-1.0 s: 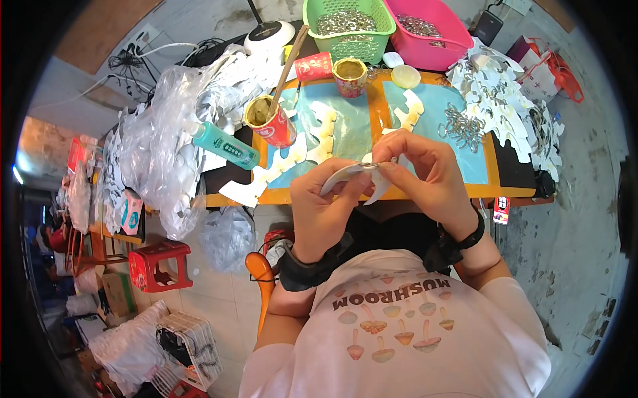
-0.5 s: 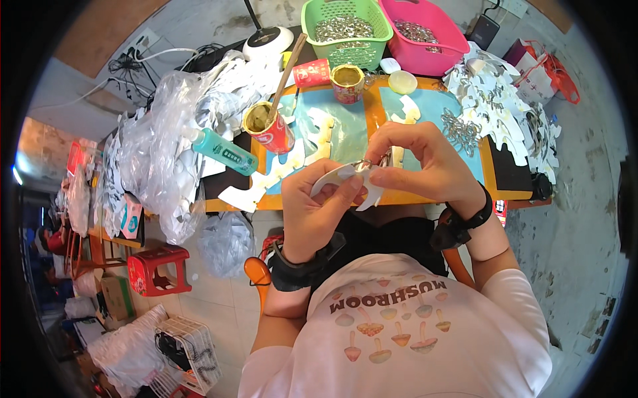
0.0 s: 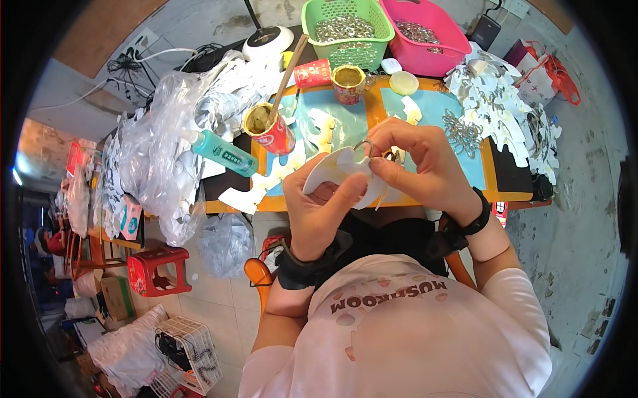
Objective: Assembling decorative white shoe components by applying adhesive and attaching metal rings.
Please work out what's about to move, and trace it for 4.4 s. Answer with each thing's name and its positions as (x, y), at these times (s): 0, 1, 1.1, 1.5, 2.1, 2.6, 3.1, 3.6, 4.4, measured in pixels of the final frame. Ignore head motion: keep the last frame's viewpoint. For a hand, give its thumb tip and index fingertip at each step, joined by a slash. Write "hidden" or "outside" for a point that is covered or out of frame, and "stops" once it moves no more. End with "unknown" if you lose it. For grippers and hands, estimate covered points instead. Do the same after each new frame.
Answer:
white shoe piece with attached metal ring: (347, 167) (361, 149) (365, 150) (390, 152) (492, 143) (489, 159) (511, 160) stops
white notched shoe piece with yellow glue: (410, 111) (410, 111) (410, 111) (410, 111) (410, 111) (410, 111) (423, 145) (454, 164) (458, 167)
small metal ring: hidden hidden hidden hidden hidden hidden hidden (432, 152) (414, 185)
left hand: (357, 172)/(356, 161) (371, 162)/(370, 144) (382, 162)/(379, 145) (401, 166)/(403, 150) (457, 170)/(451, 153) (396, 172)/(388, 155) (383, 178)/(375, 164) (399, 197)/(393, 186) (410, 198)/(402, 183)
right hand: (375, 166)/(372, 160) (388, 150)/(385, 149) (391, 151)/(387, 148) (415, 166)/(414, 165) (511, 152)/(513, 149) (500, 158)/(501, 158) (476, 138)/(477, 130) (431, 160)/(434, 151) (417, 187)/(418, 184)

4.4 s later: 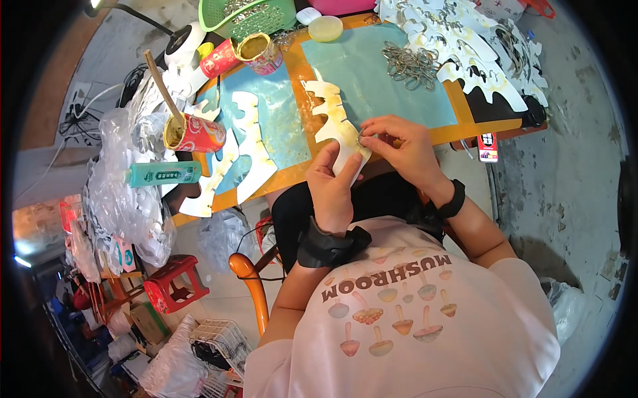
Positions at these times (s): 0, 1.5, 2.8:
white notched shoe piece with yellow glue: (336, 120) (364, 86) (366, 61)
small metal ring: (362, 139) (391, 113) (392, 111)
left hand: (359, 155)/(349, 141) (393, 126)/(387, 97) (391, 136)/(397, 122)
right hand: (366, 141)/(367, 136) (405, 123)/(405, 117) (422, 127)/(406, 103)

